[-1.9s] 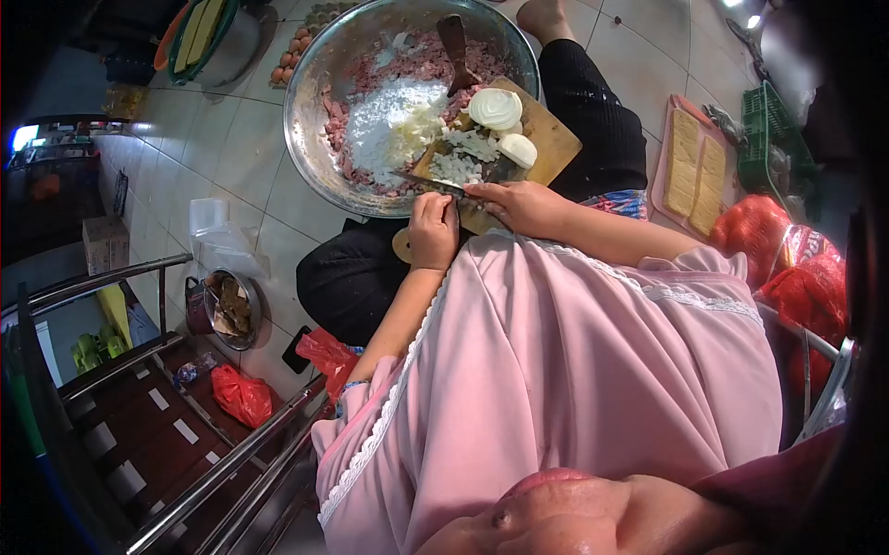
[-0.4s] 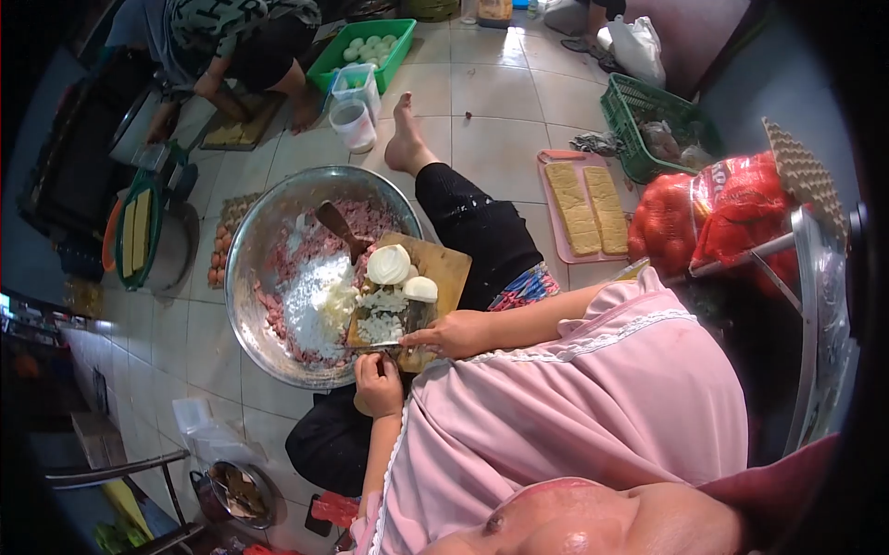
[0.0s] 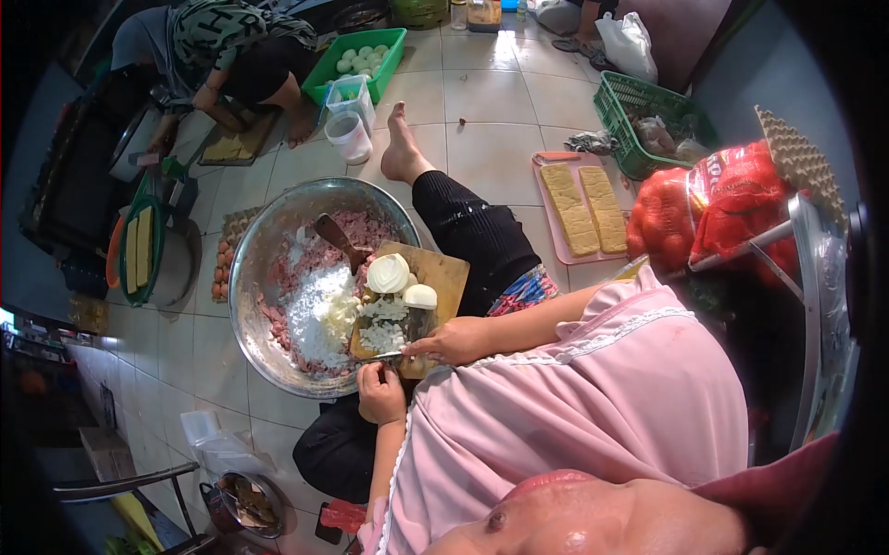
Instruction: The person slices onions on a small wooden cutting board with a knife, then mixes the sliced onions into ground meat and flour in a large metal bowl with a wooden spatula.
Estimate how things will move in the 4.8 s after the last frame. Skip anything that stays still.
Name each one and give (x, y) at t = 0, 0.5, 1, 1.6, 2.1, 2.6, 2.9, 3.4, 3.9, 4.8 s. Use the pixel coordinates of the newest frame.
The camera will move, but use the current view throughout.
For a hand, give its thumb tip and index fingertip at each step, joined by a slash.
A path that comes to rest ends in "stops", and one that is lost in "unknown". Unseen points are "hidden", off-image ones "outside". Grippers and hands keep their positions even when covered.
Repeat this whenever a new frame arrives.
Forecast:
kitchen knife: (389, 355) (386, 356) (384, 357) (386, 355) (390, 354) (390, 354) (388, 351) (392, 348) (387, 343) (375, 323)
left hand: (385, 368)/(381, 367) (383, 369)/(380, 366) (384, 369)/(382, 366) (381, 367)/(380, 365) (388, 367)/(387, 365) (389, 367)/(386, 364) (386, 365)/(383, 361) (376, 362)/(375, 359) (356, 355)/(352, 352) (357, 344)/(350, 341)
right hand: (437, 361)/(403, 352) (430, 362)/(401, 354) (426, 363)/(395, 353) (426, 361)/(398, 348) (435, 360)/(406, 347) (429, 359)/(401, 348) (430, 358)/(401, 346) (434, 354)/(407, 342) (428, 352)/(403, 337) (418, 340)/(391, 312)

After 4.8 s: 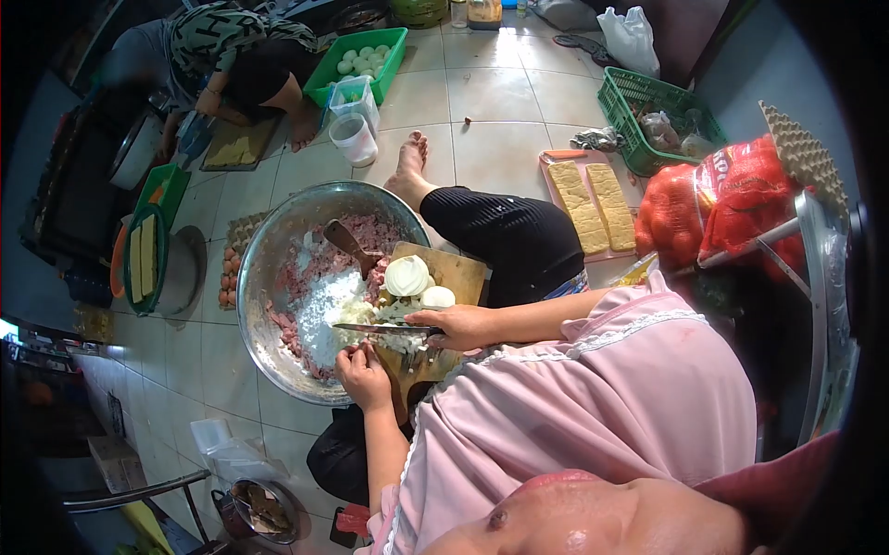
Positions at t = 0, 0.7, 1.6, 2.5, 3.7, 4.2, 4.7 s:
kitchen knife: (389, 329) (388, 306) (388, 283) (372, 300) (356, 281) (363, 263) (396, 182)
pile of chopped onion: (399, 323) (396, 323) (396, 309) (352, 315) stops
left hand: (371, 350)/(364, 347) (418, 348)/(417, 327) (415, 320)/(408, 303) (374, 335)/(357, 312) (402, 318)/(373, 286) (385, 350)/(348, 320) (407, 299)/(373, 278)
right hand: (434, 345)/(405, 318) (434, 326)/(406, 300) (432, 309)/(410, 279) (413, 319)/(402, 301) (400, 287)/(389, 282) (412, 271)/(395, 261) (428, 223)/(422, 205)

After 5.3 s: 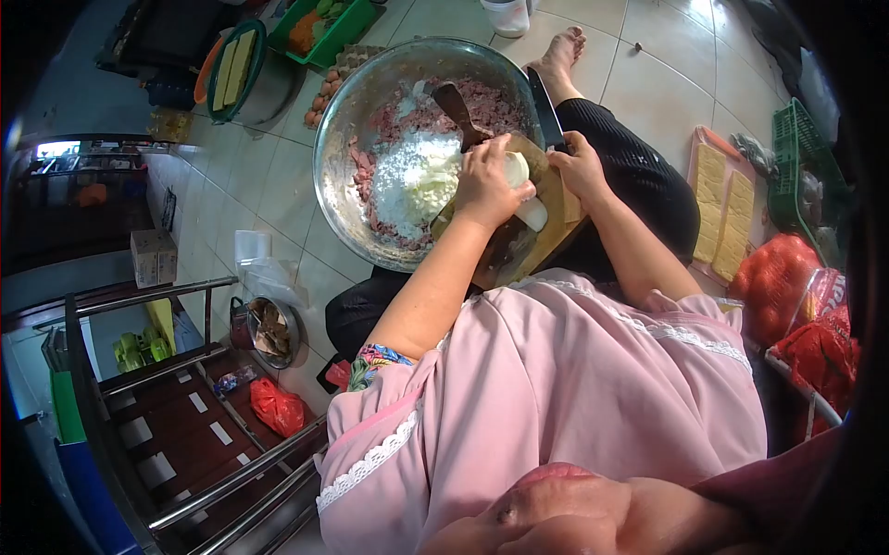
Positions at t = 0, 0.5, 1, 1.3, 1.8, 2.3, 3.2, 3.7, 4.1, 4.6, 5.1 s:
kitchen knife: (547, 114) (546, 114) (549, 113) (546, 106) (546, 114) (524, 146) (487, 181) (483, 190) (477, 192) (480, 193) (472, 187)
large onion half: (511, 169) (471, 260) (470, 270) stops
small onion piece: hidden (520, 189) (520, 189) (523, 190) (464, 213) (408, 235) (447, 204) hidden hidden hidden hidden
left hand: (527, 184)/(507, 136) (483, 277)/(479, 240) (527, 232)/(543, 211) (521, 220)/(526, 197) (482, 191)/(476, 187) (406, 234)/(400, 223) (456, 205)/(447, 193) (464, 203)/(461, 193) stops
right hand: (547, 152)/(556, 138) (543, 150)/(552, 140) (544, 150)/(553, 139) (545, 144)/(552, 137) (591, 132)/(587, 122) (554, 139)/(551, 136) (533, 200)/(529, 189) (527, 221)/(500, 191) (524, 227)/(500, 200) (525, 224)/(502, 200) (520, 221)/(496, 196)

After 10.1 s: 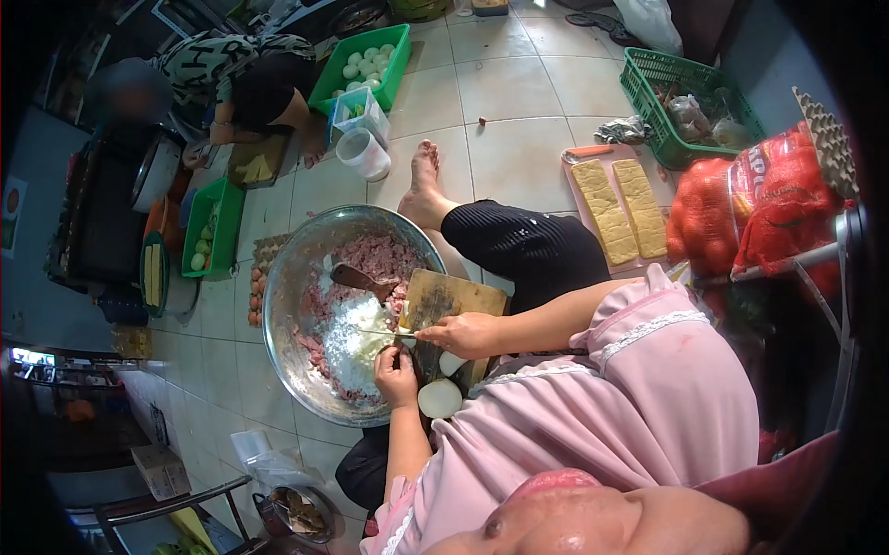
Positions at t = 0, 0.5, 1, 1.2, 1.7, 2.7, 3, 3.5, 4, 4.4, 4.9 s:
kitchen knife: (401, 334) (399, 340) (402, 339) (402, 338) (405, 339) (407, 333) (412, 338) (408, 328) (411, 324) (410, 320) (410, 313)
large onion half: (440, 398) (440, 398) (440, 398) (440, 398) (440, 398) (441, 397) (441, 396) (406, 377) (422, 382) (427, 388) (435, 396)
onion wedge: (450, 364) (450, 364) (450, 364) (450, 364) (450, 364) (450, 364) (450, 364) (450, 364) (450, 364) (457, 357) (420, 341)
left hand: (403, 349)/(398, 348) (401, 349)/(396, 348) (402, 349)/(398, 346) (403, 349)/(397, 347) (403, 350)/(397, 349) (433, 397)/(409, 377) (457, 407)/(420, 372) (412, 381)/(387, 369) (416, 388)/(402, 374) (462, 375)/(449, 358) (425, 349)/(404, 337)
right hand: (443, 346)/(415, 336) (447, 349)/(414, 342) (449, 349)/(419, 342) (451, 351)/(417, 342) (453, 351)/(419, 343) (446, 337)/(423, 333) (449, 335)/(425, 333) (446, 333)/(424, 325) (445, 332)/(424, 322) (444, 328)/(422, 319) (447, 323)/(426, 312)

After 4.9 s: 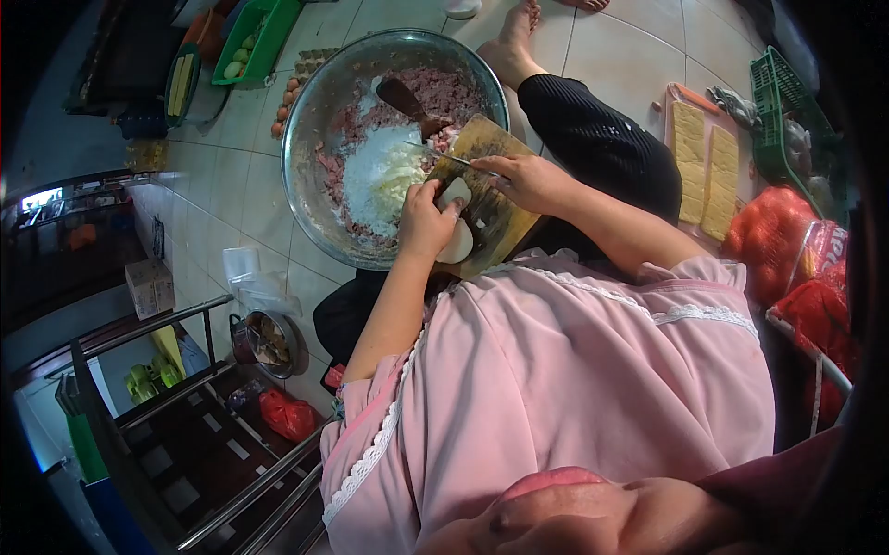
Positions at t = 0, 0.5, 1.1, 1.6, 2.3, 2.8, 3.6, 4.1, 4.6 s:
kitchen knife: (456, 160) (450, 174) (443, 182) (449, 180) (455, 188) (457, 189) (446, 185) (452, 197) (454, 202)
left hand: (456, 204)/(438, 184) (467, 228)/(441, 190) (462, 226)/(432, 189) (457, 212)/(439, 196) (462, 213)/(448, 205) (463, 210)/(449, 203) (460, 208)/(445, 198) (454, 214)/(452, 209) (454, 217)/(453, 212)
right hand: (493, 185)/(474, 164) (489, 205)/(471, 185) (484, 212)/(465, 192) (493, 215)/(474, 194) (494, 219)/(477, 200) (496, 220)/(480, 201) (484, 212)/(468, 193) (496, 228)/(477, 207) (497, 233)/(477, 211)

